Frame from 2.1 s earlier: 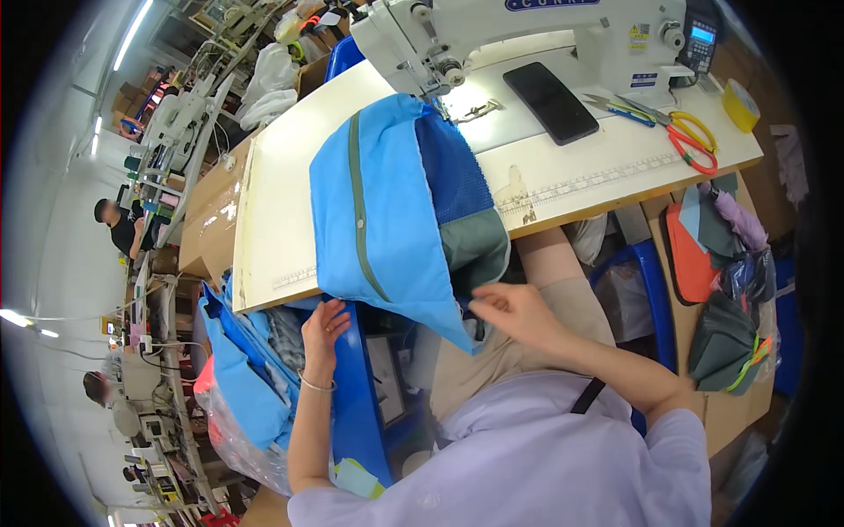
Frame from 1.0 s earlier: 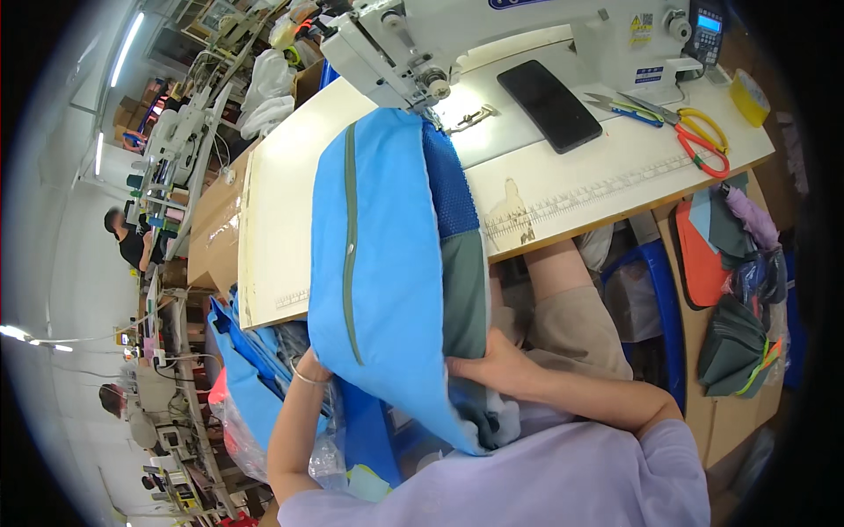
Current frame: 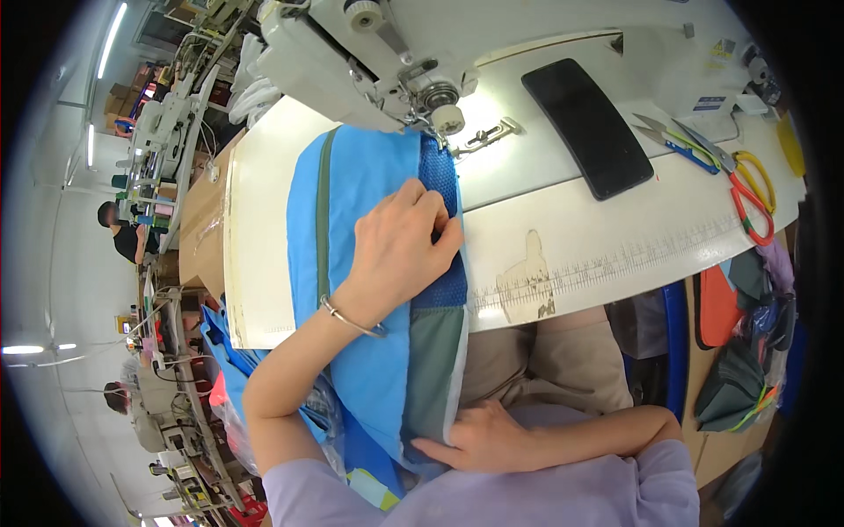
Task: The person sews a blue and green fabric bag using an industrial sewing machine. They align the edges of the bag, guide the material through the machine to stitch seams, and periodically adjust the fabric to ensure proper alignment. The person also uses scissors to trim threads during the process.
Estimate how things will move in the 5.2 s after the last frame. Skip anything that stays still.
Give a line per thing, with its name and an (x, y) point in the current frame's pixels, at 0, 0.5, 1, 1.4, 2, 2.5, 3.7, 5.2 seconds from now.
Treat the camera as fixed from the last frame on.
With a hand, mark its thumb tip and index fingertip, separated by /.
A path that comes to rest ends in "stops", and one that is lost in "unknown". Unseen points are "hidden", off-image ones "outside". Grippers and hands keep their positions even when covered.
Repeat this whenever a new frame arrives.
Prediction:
blue and green fabric bag: (380, 290) (375, 258) (369, 253) (369, 252) (371, 251) (372, 249) (369, 250) (382, 243)
left hand: (454, 224)/(430, 225) (445, 223)/(431, 230) (442, 227)/(429, 233) (442, 226)/(428, 232) (444, 225)/(429, 234) (444, 225)/(432, 234) (432, 273)/(445, 247) (437, 213)/(458, 187)
right hand: (421, 452)/(445, 436) (501, 288)/(476, 259) (479, 285)/(460, 266) (485, 294)/(462, 276) (481, 235)/(461, 187) (491, 212)/(460, 175) (488, 312)/(475, 305) (500, 264)/(464, 245)

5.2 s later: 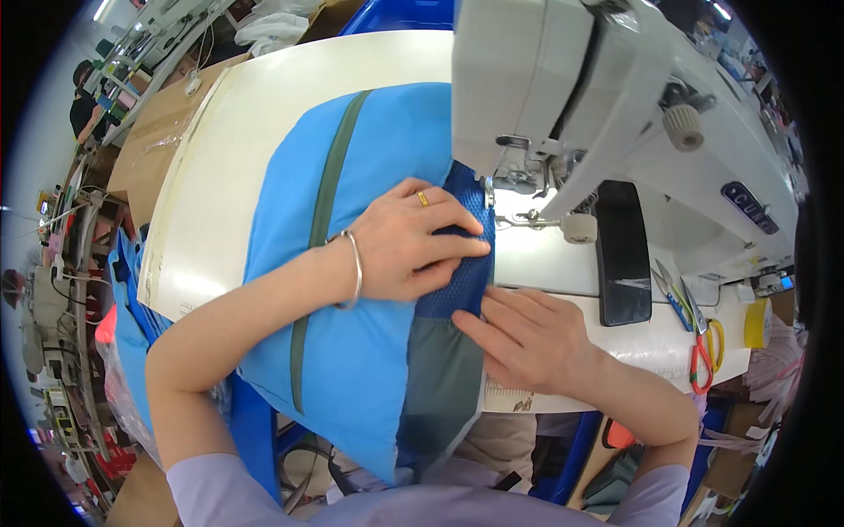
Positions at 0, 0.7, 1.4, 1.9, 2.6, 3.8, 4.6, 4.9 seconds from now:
blue and green fabric bag: (369, 270) (359, 283) (357, 269) (359, 281) (374, 308) (354, 330) (363, 338) (367, 333)
left hand: (442, 263)/(480, 250) (429, 267)/(462, 251) (423, 310)/(460, 291) (434, 237)/(477, 233) (373, 411)/(397, 401) (391, 451)/(381, 426) (388, 456)/(373, 459) (388, 470)/(385, 471)
right hand: (486, 342)/(466, 315) (451, 367)/(454, 330) (468, 378)/(458, 351) (481, 324)/(472, 292) (478, 456)/(474, 437) (401, 432)/(380, 428) (385, 475)/(396, 466) (414, 468)/(408, 460)

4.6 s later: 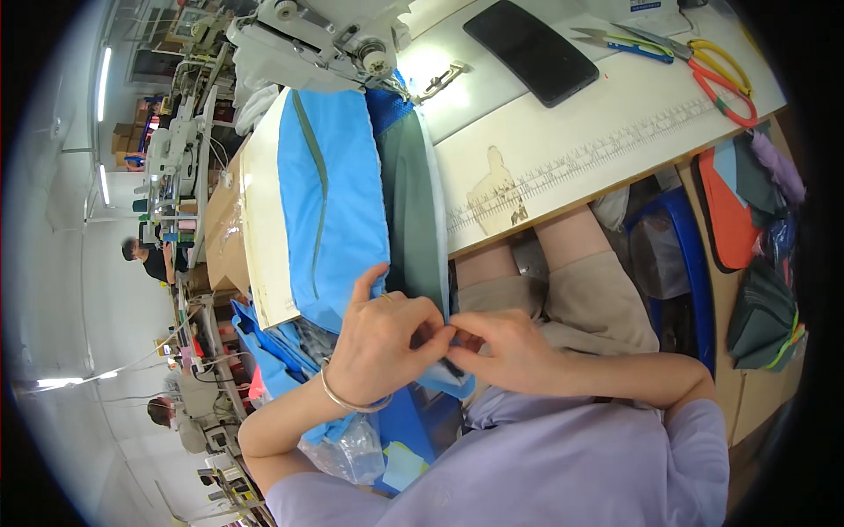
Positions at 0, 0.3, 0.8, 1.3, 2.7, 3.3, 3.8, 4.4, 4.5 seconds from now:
blue and green fabric bag: (367, 231) (371, 227) (368, 215) (371, 226) (372, 219) (377, 220) (377, 220) (368, 215) (370, 209)
left hand: (443, 329)/(427, 333) (447, 344)/(443, 344) (411, 264)/(436, 251) (414, 162)/(420, 161) (407, 150)/(413, 117) (408, 147)/(419, 110) (375, 149)/(381, 114) (304, 235)/(316, 243) (302, 235)/(315, 242)
right hand: (449, 351)/(458, 340) (483, 341)/(469, 332) (470, 354)/(451, 331) (462, 356)/(452, 343) (482, 325)/(472, 317) (484, 319)/(474, 309) (488, 315)/(478, 305) (503, 319)/(486, 301) (506, 317)/(486, 300)

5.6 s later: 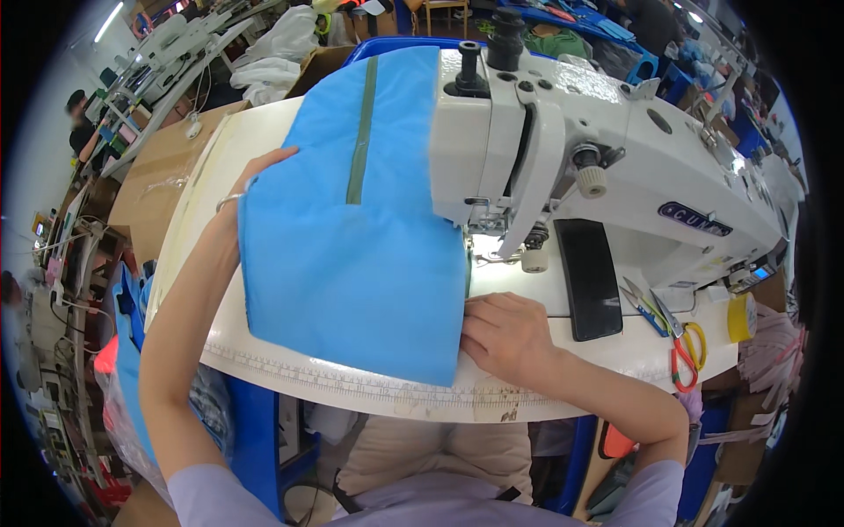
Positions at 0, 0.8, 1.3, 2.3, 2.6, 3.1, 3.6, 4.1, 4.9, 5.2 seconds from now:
blue and green fabric bag: (359, 231) (309, 307) (310, 334) (339, 320) (334, 322) (333, 303) (339, 292) (323, 310) (342, 313) (358, 309)
left hand: (293, 150)/(307, 157) (164, 381)/(178, 367) (375, 329)/(413, 300) (441, 346)/(457, 349) (417, 361)/(456, 338) (432, 323)/(461, 308) (404, 299)/(398, 292) (432, 419)/(451, 368) (395, 339)/(391, 292) (393, 365)/(426, 333)
right hand: (463, 337)/(459, 327) (382, 451)/(361, 438) (383, 448)/(372, 429) (411, 472)/(398, 450) (419, 463)/(404, 449) (441, 440)/(419, 416) (444, 407)/(425, 374) (396, 479)/(382, 456) (435, 430)/(428, 405) (434, 438)/(426, 413)

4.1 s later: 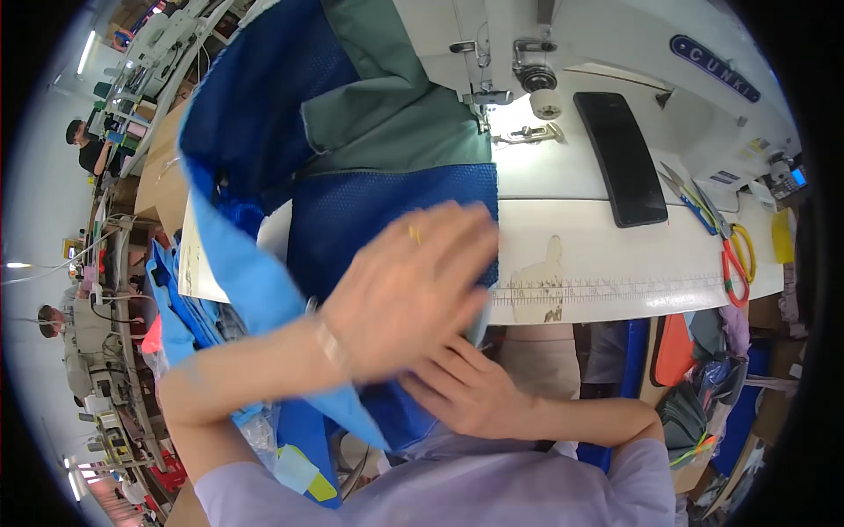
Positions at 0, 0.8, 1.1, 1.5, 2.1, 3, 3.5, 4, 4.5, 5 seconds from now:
blue and green fabric bag: (336, 217) (354, 215) (367, 203) (350, 210) (352, 194) (353, 179) (354, 176) (348, 181) (352, 182) (346, 155)
left hand: (464, 325)/(479, 261) (415, 236)/(405, 189) (412, 260)/(443, 218) (466, 230)/(475, 180) (468, 217)/(489, 168) (441, 235)/(475, 167) (431, 229)/(464, 170) (441, 244)/(464, 209) (478, 242)/(490, 224) (461, 194)/(485, 149)
right hand: (434, 404)/(417, 378) (471, 341)/(460, 312) (470, 351)/(459, 321) (473, 349)/(470, 324) (495, 330)/(479, 307) (489, 306)/(478, 275) (486, 305)/(484, 274) (490, 307)/(479, 274) (496, 294)/(482, 262) (490, 260)/(475, 227)

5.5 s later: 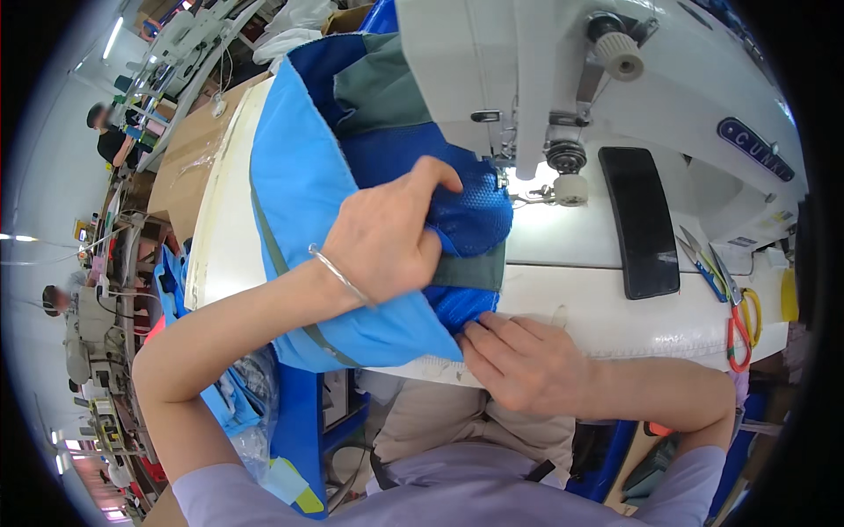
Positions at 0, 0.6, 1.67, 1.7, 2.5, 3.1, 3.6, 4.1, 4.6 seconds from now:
blue and green fabric bag: (363, 211) (377, 217) (372, 195) (374, 189) (401, 239) (390, 242) (386, 231) (391, 234) (381, 229)
left hand: (399, 229)/(446, 179) (446, 300)/(461, 277) (468, 265)/(501, 246) (470, 258)/(498, 239) (427, 233)/(453, 208) (448, 220)/(460, 201) (453, 222)/(477, 214) (447, 224)/(478, 216) (445, 225)/(478, 217)
right hand: (486, 366)/(469, 341) (479, 370)/(474, 342) (501, 340)/(487, 309) (501, 333)/(487, 301) (483, 335)/(473, 300) (483, 328)/(484, 309) (483, 329)/(481, 306) (482, 330)/(483, 310) (486, 325)/(483, 298)

